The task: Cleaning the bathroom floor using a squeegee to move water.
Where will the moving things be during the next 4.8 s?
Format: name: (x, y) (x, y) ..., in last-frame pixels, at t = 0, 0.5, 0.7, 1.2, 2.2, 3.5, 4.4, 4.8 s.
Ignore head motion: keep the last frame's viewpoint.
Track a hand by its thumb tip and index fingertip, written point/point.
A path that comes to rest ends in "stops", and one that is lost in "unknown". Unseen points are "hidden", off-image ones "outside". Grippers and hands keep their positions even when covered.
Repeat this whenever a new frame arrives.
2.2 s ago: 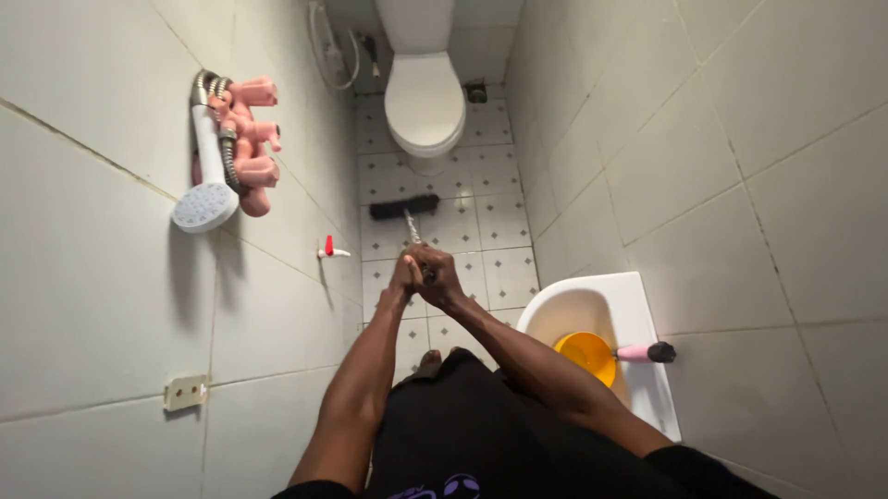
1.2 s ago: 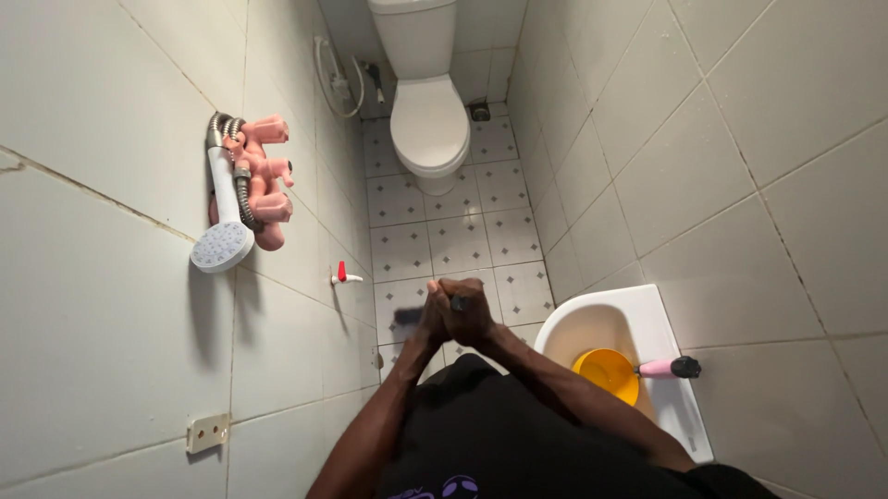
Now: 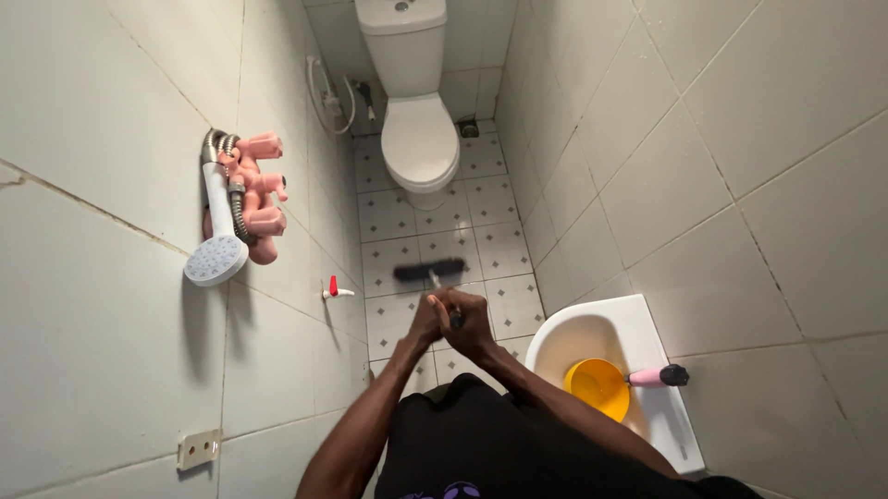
long-handled floor squeegee with black head: (431, 272) (420, 366) (417, 391) (452, 258) (460, 295) (496, 202) (477, 295) (462, 332)
left hand: (459, 307)/(457, 303) (464, 340)/(465, 348) (463, 336)/(464, 346) (479, 299)/(473, 305) (497, 314)/(487, 312) (484, 246)/(484, 241) (515, 308)/(512, 312) (517, 316)/(514, 328)
right hand: (433, 300)/(447, 311) (438, 324)/(456, 347) (439, 322)/(459, 349) (445, 295)/(454, 309) (473, 296)/(486, 316) (469, 238)/(470, 241) (498, 284)/(502, 306) (502, 297)/(509, 322)

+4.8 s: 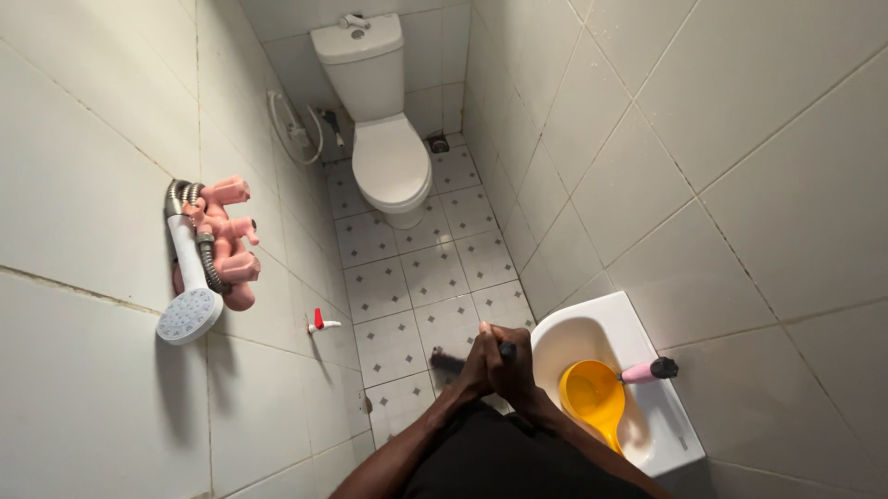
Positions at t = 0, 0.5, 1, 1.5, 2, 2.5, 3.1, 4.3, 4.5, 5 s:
long-handled floor squeegee with black head: (451, 363) (453, 333) (473, 220) (456, 287) (430, 374) (414, 408) (388, 244) (398, 400) (397, 416) (391, 348)
left hand: (506, 337)/(505, 350) (500, 331)/(496, 334) (479, 304)/(467, 274) (468, 305)/(473, 298) (487, 359)/(476, 363) (469, 347)/(461, 354) (417, 279)/(417, 284) (437, 388)/(430, 366) (448, 368)/(440, 352) (423, 355)/(425, 354)
right hand: (487, 326)/(497, 351) (478, 328)/(488, 345) (465, 276)/(475, 286) (443, 309)/(456, 323) (454, 348)/(471, 369) (430, 341)/(448, 361) (384, 302)/(395, 306) (407, 359)/(429, 375) (404, 365)/(432, 382) (395, 342)/(409, 356)

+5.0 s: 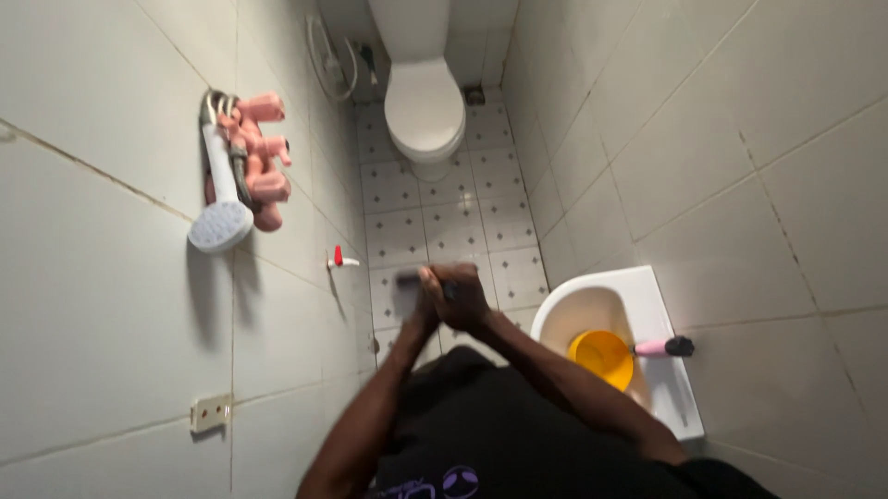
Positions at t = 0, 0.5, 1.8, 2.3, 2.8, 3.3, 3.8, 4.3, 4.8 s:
long-handled floor squeegee with black head: (412, 281) (408, 188) (399, 299) (396, 184) (401, 210) (408, 305) (403, 286) (388, 182) (396, 217)
left hand: (439, 295)/(441, 295) (399, 233)/(426, 237) (440, 312)/(433, 304) (420, 242)/(431, 241) (433, 264)/(430, 263) (439, 322)/(436, 328) (437, 299)/(430, 305) (419, 242)/(416, 238) (423, 269)/(414, 270)
right hand: (424, 271)/(435, 288) (397, 239)/(413, 242) (415, 291)/(433, 309) (395, 247)/(400, 245) (395, 268)/(406, 272) (413, 305)/(432, 321) (407, 291)/(425, 306) (385, 252)/(397, 256) (384, 287)/(403, 285)

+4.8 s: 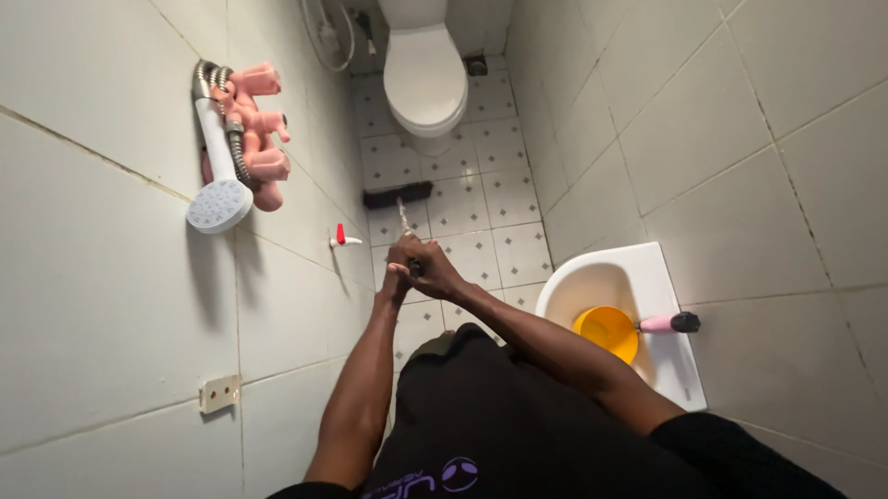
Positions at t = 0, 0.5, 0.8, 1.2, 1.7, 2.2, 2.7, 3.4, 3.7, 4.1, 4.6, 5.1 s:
long-handled floor squeegee with black head: (398, 197) (403, 270) (396, 337) (398, 312) (392, 143) (399, 185) (408, 253) (403, 324) (408, 230) (387, 151) (405, 217) (412, 304)
left hand: (426, 250)/(417, 252) (447, 288)/(437, 289) (451, 298)/(440, 294) (434, 308)/(427, 279) (422, 223)/(419, 217) (431, 259)/(427, 255) (459, 280)/(462, 276) (456, 285)/(441, 276) (447, 257)/(436, 267) (423, 211)/(426, 212) (467, 260)/(466, 252) (471, 265)/(460, 260)
right hand: (388, 269)/(408, 267) (414, 272)/(432, 288) (410, 278)/(435, 294) (418, 267)/(444, 282) (398, 242)/(405, 244) (405, 267)/(413, 267) (422, 277)/(425, 278) (420, 259)/(441, 277) (416, 261)/(431, 273) (403, 235)/(416, 234) (436, 251)/(447, 262) (431, 247)/(454, 265)

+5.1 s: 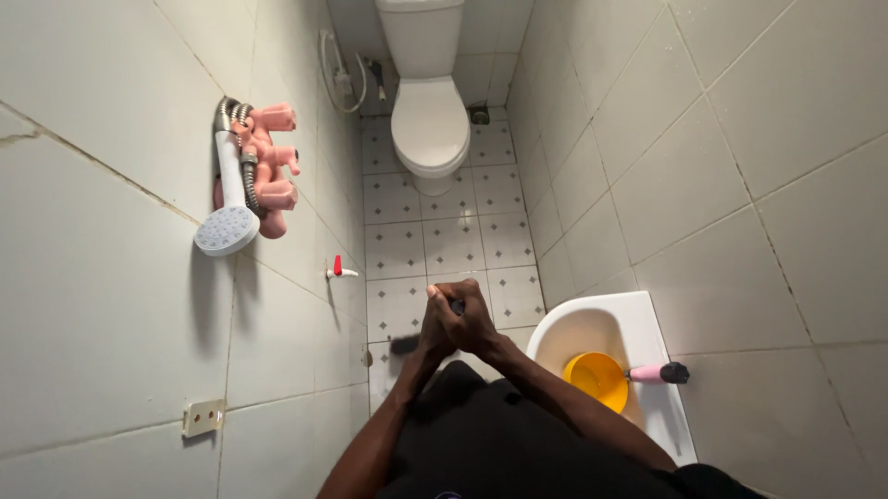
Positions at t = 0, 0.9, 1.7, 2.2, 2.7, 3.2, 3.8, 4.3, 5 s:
long-handled floor squeegee with black head: (408, 344) (437, 221) (433, 245) (418, 340) (417, 347) (447, 217) (446, 253) (424, 351) (475, 253)
left hand: (469, 308)/(459, 302) (475, 276)/(458, 286) (475, 296)/(464, 297) (470, 312)/(465, 316) (458, 306)/(458, 310) (468, 256)/(460, 261) (486, 305)/(476, 308) (496, 315)/(487, 317) (502, 283)/(498, 279)
right hand: (431, 288)/(452, 308) (433, 292)/(451, 301) (449, 289)/(459, 304) (445, 289)/(464, 315) (442, 291)/(464, 314) (437, 257)/(450, 272) (453, 298)/(464, 312) (470, 283)/(484, 311) (482, 263)/(491, 280)

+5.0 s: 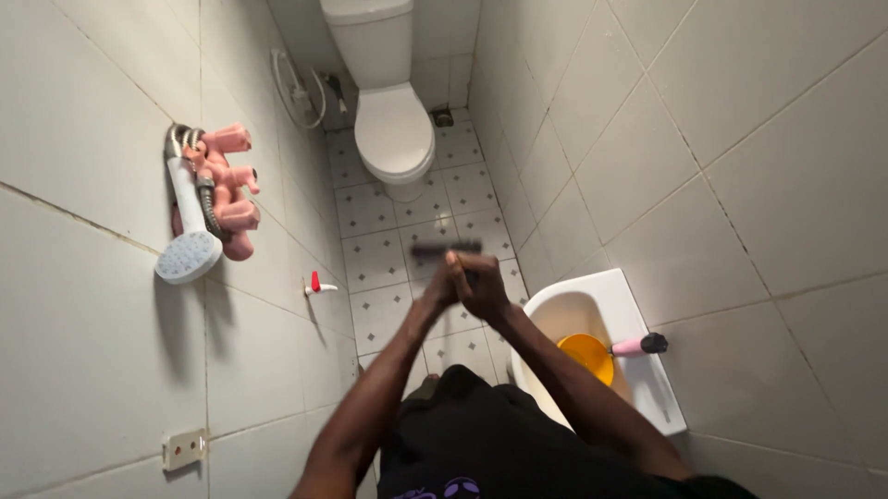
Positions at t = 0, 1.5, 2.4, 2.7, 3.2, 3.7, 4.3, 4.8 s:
long-handled floor squeegee with black head: (445, 249) (436, 316) (473, 201) (458, 163) (473, 220) (441, 312) (421, 329) (404, 220)
left hand: (478, 275)/(474, 272) (485, 298)/(475, 301) (458, 241)/(453, 242) (447, 303)/(426, 282) (470, 299)/(450, 273) (476, 280)/(477, 304) (474, 294)/(459, 294) (442, 274)/(434, 269)
right hand: (450, 258)/(462, 274) (451, 275)/(471, 296) (431, 238)/(455, 241) (436, 226)/(454, 228) (448, 257)/(460, 275) (461, 266)/(470, 291) (436, 275)/(458, 299) (419, 298)/(436, 301)

